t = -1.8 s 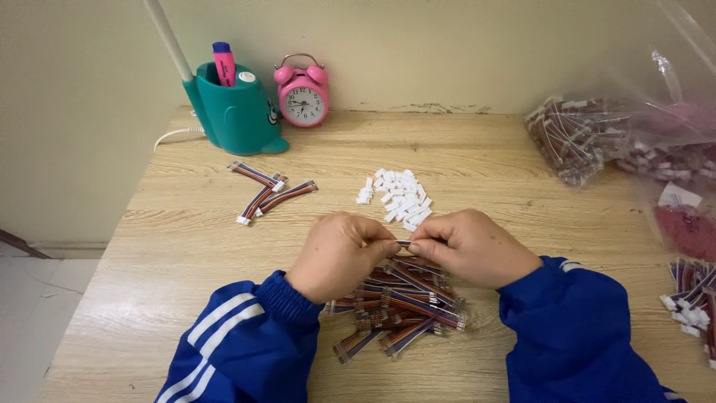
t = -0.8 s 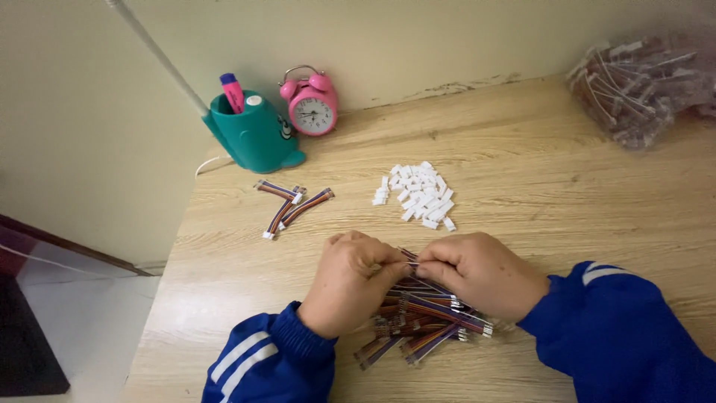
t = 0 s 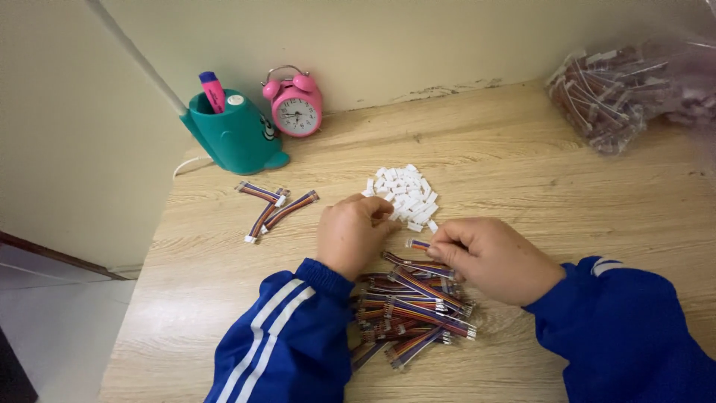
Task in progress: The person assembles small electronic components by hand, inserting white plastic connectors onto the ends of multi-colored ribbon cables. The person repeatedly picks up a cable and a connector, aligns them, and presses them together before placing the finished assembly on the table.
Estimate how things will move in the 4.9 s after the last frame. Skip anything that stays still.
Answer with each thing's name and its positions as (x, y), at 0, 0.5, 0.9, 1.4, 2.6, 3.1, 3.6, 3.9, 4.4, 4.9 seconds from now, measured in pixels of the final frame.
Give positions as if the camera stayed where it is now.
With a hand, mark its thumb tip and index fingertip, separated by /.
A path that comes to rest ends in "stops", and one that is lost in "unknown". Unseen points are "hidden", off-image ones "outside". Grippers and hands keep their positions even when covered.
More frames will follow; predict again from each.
multi-colored ribbon cable: (422, 244) (426, 236) (408, 245) (392, 251) (394, 257) (392, 258) (392, 258) (392, 259) (387, 263) (388, 268)
small white plastic connector: hidden hidden (373, 231) (367, 244) (379, 254) (379, 254) (379, 255) (378, 255) (375, 259) (372, 265)
left hand: (395, 224)/(389, 212) (388, 218)/(390, 213) (370, 239)/(377, 222) (364, 246)/(371, 231) (374, 254)/(382, 238) (375, 256)/(383, 241) (375, 255)/(383, 240) (375, 255)/(383, 242) (377, 263)/(381, 251) (375, 274)/(382, 263)
right hand: (437, 244)/(433, 255) (438, 239)/(437, 250) (418, 250)/(416, 260) (404, 255)/(406, 264) (408, 262)/(412, 271) (405, 261)/(409, 271) (404, 263)/(408, 269) (405, 262)/(407, 268) (399, 268)/(406, 277) (396, 275)/(411, 288)

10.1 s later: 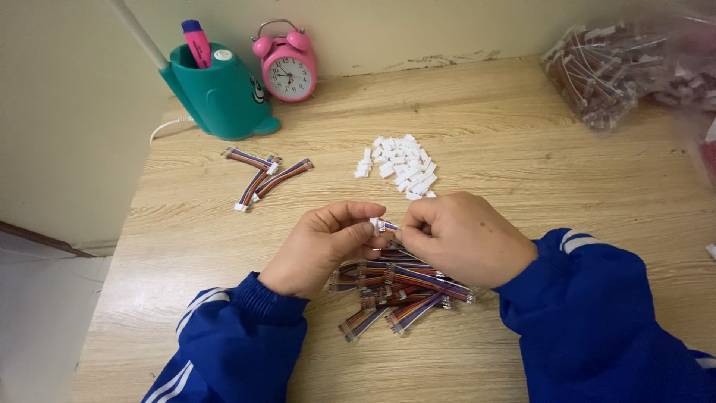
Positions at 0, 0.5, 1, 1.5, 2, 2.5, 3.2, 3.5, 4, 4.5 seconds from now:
multi-colored ribbon cable: (392, 226) (391, 226) (392, 226) (390, 227) (391, 228) (390, 228) (384, 173) (386, 175) (386, 183) (387, 184)
small white plastic connector: (375, 225) (373, 225) (376, 224) (375, 226) (376, 228) (375, 227) (374, 167) (376, 173) (375, 180) (376, 181)
left hand: (374, 228)/(382, 212) (373, 228)/(381, 213) (375, 228)/(383, 213) (374, 229)/(382, 215) (375, 232)/(380, 218) (375, 230)/(380, 218) (370, 168)/(381, 154) (372, 173)/(381, 162) (373, 178)/(380, 166) (374, 180)/(381, 167)
right hand: (401, 230)/(412, 242) (403, 228)/(413, 244) (403, 224)/(412, 242) (401, 230)/(412, 244) (401, 231)/(412, 243) (399, 231)/(408, 244) (392, 180)/(405, 196) (392, 182)/(405, 197) (399, 190)/(401, 199) (399, 190)/(401, 201)

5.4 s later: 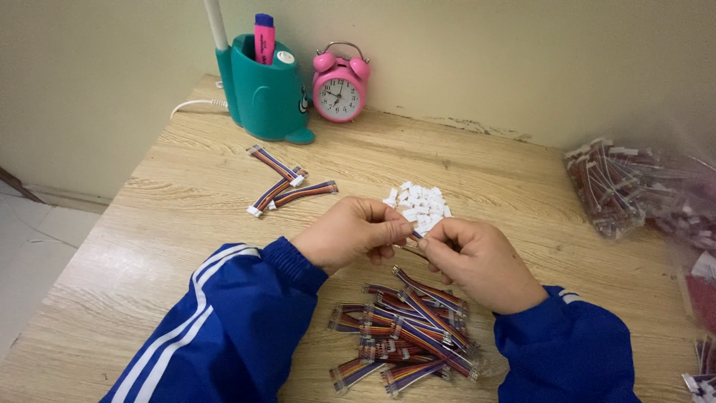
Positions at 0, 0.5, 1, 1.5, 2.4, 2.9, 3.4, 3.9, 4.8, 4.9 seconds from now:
left hand: (410, 229)/(407, 231) (408, 229)/(406, 232) (402, 222)/(412, 216) (404, 226)/(415, 216) (415, 235)/(414, 234) (414, 234)/(412, 235) (414, 230)/(411, 234) (414, 233)/(414, 235) (409, 228)/(418, 220) (411, 229)/(419, 221)

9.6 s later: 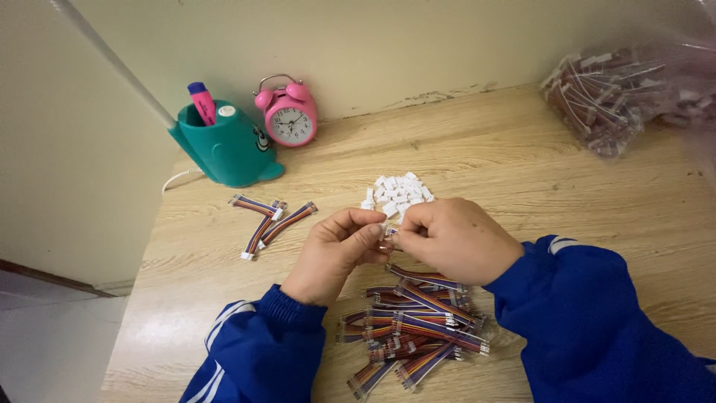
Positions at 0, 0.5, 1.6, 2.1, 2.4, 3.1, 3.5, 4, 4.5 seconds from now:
left hand: (379, 226)/(383, 217) (379, 227)/(385, 219) (380, 226)/(387, 214) (384, 228)/(389, 216) (385, 231)/(388, 219) (384, 230)/(390, 215) (386, 234)/(392, 214) stops

